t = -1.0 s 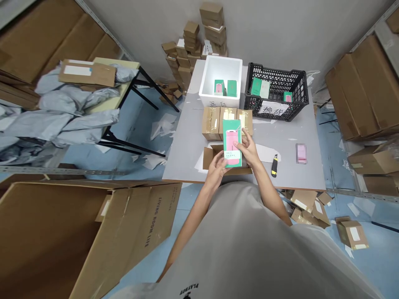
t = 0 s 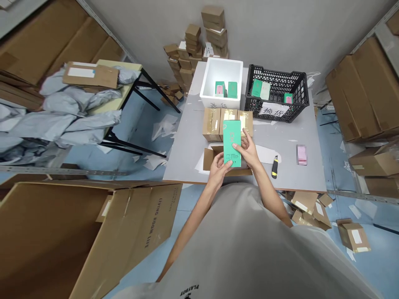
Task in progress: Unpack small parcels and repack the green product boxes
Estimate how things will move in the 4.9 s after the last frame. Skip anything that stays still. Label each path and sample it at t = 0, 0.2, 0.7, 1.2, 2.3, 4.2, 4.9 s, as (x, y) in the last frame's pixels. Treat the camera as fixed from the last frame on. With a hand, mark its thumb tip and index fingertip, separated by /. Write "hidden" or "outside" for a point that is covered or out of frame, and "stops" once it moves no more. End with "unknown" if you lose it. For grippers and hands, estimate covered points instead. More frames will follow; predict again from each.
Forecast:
green product box with pink picture: (232, 144) (234, 145) (230, 144) (235, 146) (231, 143) (240, 149) (234, 153)
left hand: (230, 160)/(225, 153) (223, 156)/(231, 157) (230, 160)/(226, 153) (229, 160)/(228, 155) (225, 157)/(223, 159) (238, 157)/(230, 153) (228, 156)/(227, 155)
right hand: (231, 144)/(241, 127) (234, 144)/(239, 128) (232, 143)/(238, 128) (233, 145)/(240, 128) (229, 148)/(244, 127) (243, 140)/(245, 133) (237, 143)/(242, 135)

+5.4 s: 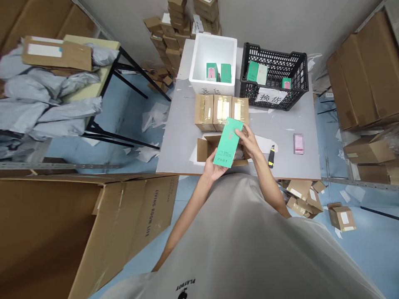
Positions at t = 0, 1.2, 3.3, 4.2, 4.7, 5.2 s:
green product box with pink picture: (228, 143) (233, 139) (240, 122) (256, 98) (276, 70) (264, 77)
left hand: (219, 147)/(227, 150) (233, 157)/(229, 145) (231, 125)/(226, 124) (252, 109)/(243, 110) (268, 84)/(268, 84) (261, 85)/(261, 89)
right hand: (234, 129)/(234, 124) (242, 124)/(237, 123) unknown

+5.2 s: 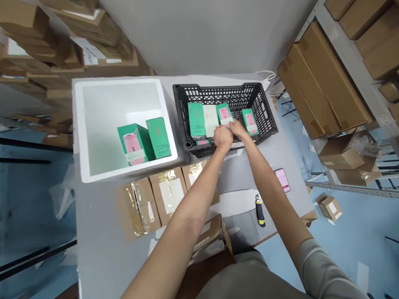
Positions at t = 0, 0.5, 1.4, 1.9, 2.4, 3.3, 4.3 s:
open small cardboard box: (209, 249) (209, 249) (207, 240) (207, 228) (208, 225) (206, 217) (263, 241)
white paper scrap: (152, 287) (152, 287) (152, 287) (162, 260) (172, 281) hidden hidden
left hand: (224, 129)/(224, 130) (226, 132)/(232, 126) outside/(132, 292) (184, 263)/(178, 255) outside (175, 277)/(173, 263) outside
right hand: (227, 120)/(226, 121) (228, 124)/(224, 122) (225, 259)/(222, 253) (226, 266)/(222, 259) (225, 264)/(218, 248) unknown

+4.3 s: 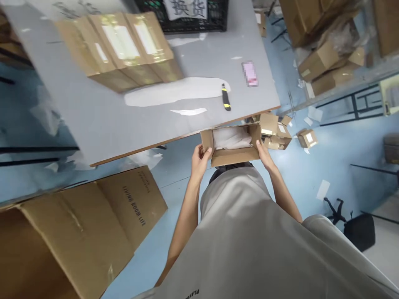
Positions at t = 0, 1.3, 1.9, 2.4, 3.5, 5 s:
open small cardboard box: (232, 143) (282, 135) (279, 113) (279, 113) hidden hidden
taped cardboard parcel with white label: (90, 51) (90, 51) (90, 51) (90, 51) (90, 51) (75, 82)
left hand: (211, 146)/(206, 144) (294, 130)/(293, 128) (275, 135)/(274, 136) (246, 133)/(245, 133) (152, 102)/(156, 104) (93, 99)/(44, 85)
right hand: (257, 138)/(252, 132) (316, 137)/(311, 139) (295, 128)/(290, 131) (252, 133)/(245, 130) (149, 105)/(157, 106) (130, 99)/(139, 102)

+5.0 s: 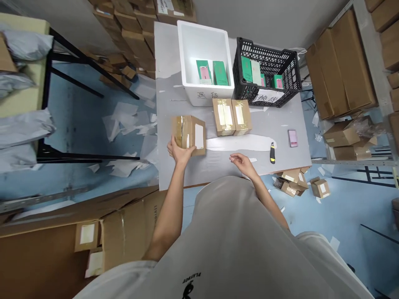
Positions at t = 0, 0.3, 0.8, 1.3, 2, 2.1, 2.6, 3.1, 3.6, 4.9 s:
taped cardboard parcel with white label: (189, 135) (214, 158) (230, 167) (229, 167) (232, 164) (232, 164) (232, 160) (230, 163) (230, 164) (230, 159)
left hand: (195, 147)/(172, 135) (211, 175)/(202, 155) (223, 182)/(212, 162) (223, 180)/(218, 172) (213, 168)/(216, 172) (212, 170)/(216, 176) (212, 167)/(218, 172) (214, 167)/(214, 164) (217, 177)/(217, 167) (214, 171)/(215, 170)
right hand: (229, 159)/(229, 158) (238, 163)/(237, 156) (245, 175)/(245, 164) (244, 173)/(243, 163) (248, 161)/(245, 164) (250, 167)/(247, 168) (247, 169)/(246, 166) (247, 160)/(245, 163) (245, 170)/(243, 166) (246, 163)/(247, 166)

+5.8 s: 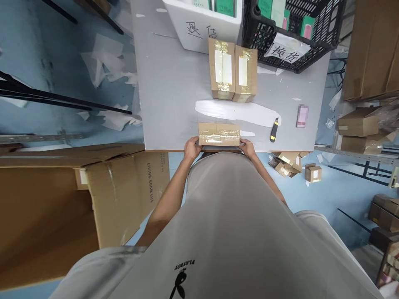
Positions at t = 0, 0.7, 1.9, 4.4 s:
taped cardboard parcel with white label: (219, 135) (222, 136) (228, 135) (226, 134)
left hand: (204, 145)/(204, 138) (204, 139)/(206, 141) (221, 141)/(218, 132) (212, 140)/(209, 134)
right hand: (235, 145)/(235, 141) (235, 135)/(237, 139) (231, 140)/(237, 137) (239, 139)/(240, 140)

